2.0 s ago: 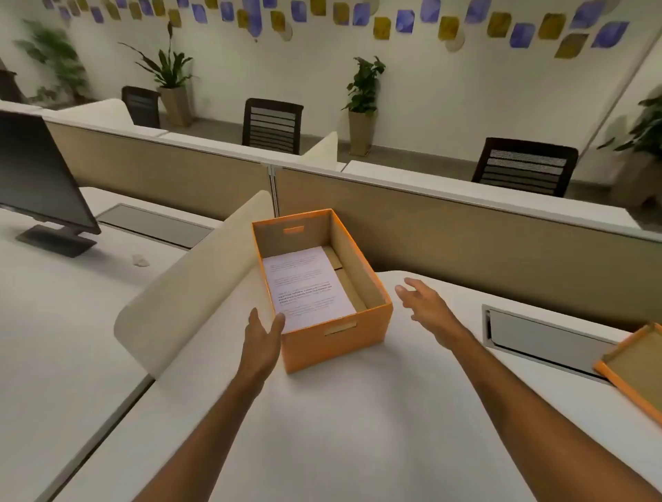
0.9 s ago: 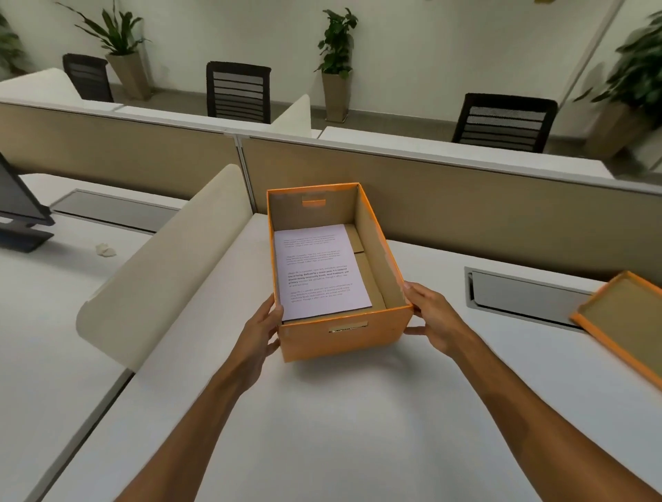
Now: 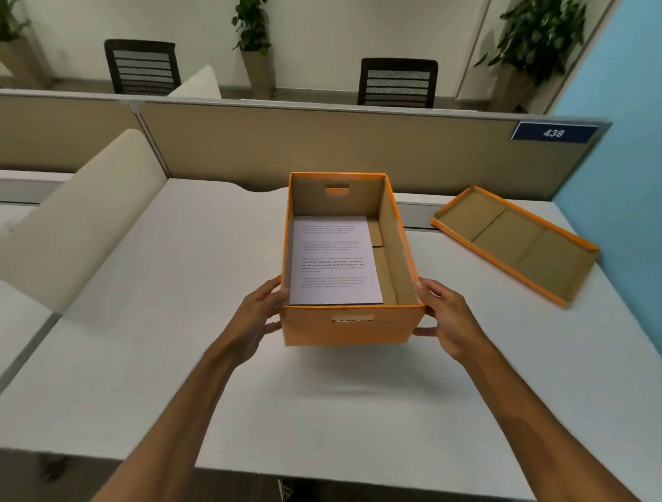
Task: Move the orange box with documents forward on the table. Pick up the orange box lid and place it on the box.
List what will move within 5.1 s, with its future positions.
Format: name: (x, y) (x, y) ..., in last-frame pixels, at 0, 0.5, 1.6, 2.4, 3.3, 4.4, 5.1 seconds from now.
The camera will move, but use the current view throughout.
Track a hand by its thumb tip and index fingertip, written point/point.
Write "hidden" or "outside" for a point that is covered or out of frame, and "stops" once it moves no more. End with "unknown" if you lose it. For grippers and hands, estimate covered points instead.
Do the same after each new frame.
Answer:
orange cardboard box with documents: (348, 261) (395, 333) (399, 437) stops
orange box lid: (516, 242) (516, 242) (516, 242) (516, 242) (516, 242) (517, 233) (533, 175)
left hand: (291, 284)/(295, 272) (329, 368)/(330, 351) (355, 379)/(336, 333) (541, 344)/(542, 308) (548, 272)/(525, 276) (547, 253)/(532, 247) (616, 232)/(573, 216)
right hand: (419, 282)/(410, 279) (479, 369)/(467, 357) (491, 394)/(489, 378) (612, 375)/(608, 356) (600, 297)/(596, 289) (593, 272)/(588, 279) (593, 260)/(593, 254)

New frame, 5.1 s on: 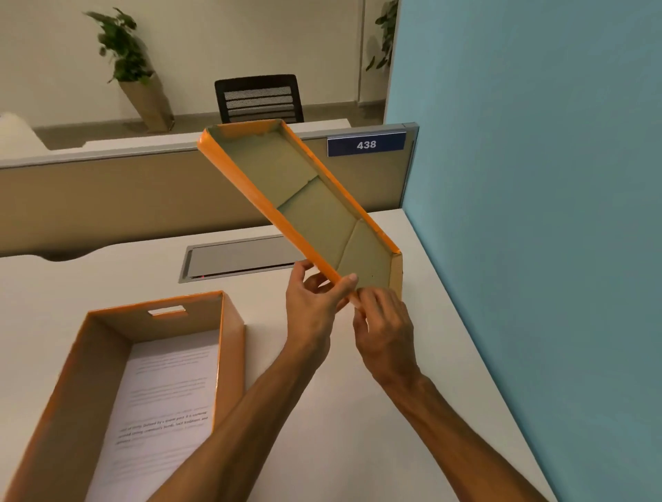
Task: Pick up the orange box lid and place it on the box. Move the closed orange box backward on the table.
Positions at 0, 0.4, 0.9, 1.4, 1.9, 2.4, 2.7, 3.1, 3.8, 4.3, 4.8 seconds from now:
orange box lid: (305, 207) (309, 146) (250, 217) (164, 276) (115, 387) (143, 419) (150, 417) (160, 412) (182, 417) (183, 422) (174, 413)
left hand: (355, 275)/(324, 258) (304, 255)/(286, 236) (155, 335)/(161, 306) outside/(2, 375) outside outside outside outside/(12, 463) (54, 341)/(71, 345) (62, 343)/(78, 347) (30, 404)/(48, 391)
right hand: (350, 306)/(359, 295) (331, 288)/(356, 276) (251, 373)/(273, 342) (208, 395)/(232, 359) (167, 475)/(185, 445) outside/(208, 471) (199, 499)/(213, 470) (193, 457)/(225, 416) (193, 317)/(219, 292) (199, 319)/(221, 294) (203, 370)/(225, 348)

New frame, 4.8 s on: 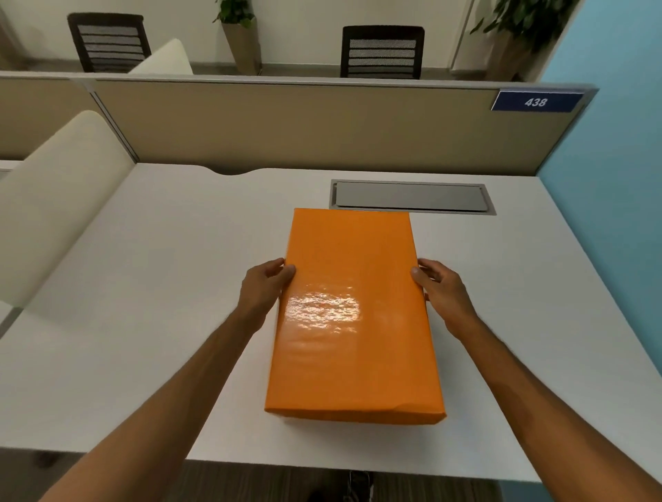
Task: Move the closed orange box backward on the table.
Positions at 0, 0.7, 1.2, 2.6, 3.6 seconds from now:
orange cardboard box with documents: (354, 420) (348, 425) (318, 404) (103, 270) (101, 244)
orange box lid: (354, 305) (351, 310) (305, 290) (110, 188) (110, 171)
left hand: (293, 263)/(289, 260) (292, 335)/(274, 309) (243, 322)/(231, 300) (56, 202)/(63, 200) (56, 181)/(61, 181)
right hand: (414, 268)/(419, 258) (412, 341)/(423, 314) (369, 319)/(381, 287) (143, 210)/(177, 204) (145, 187)/(171, 187)

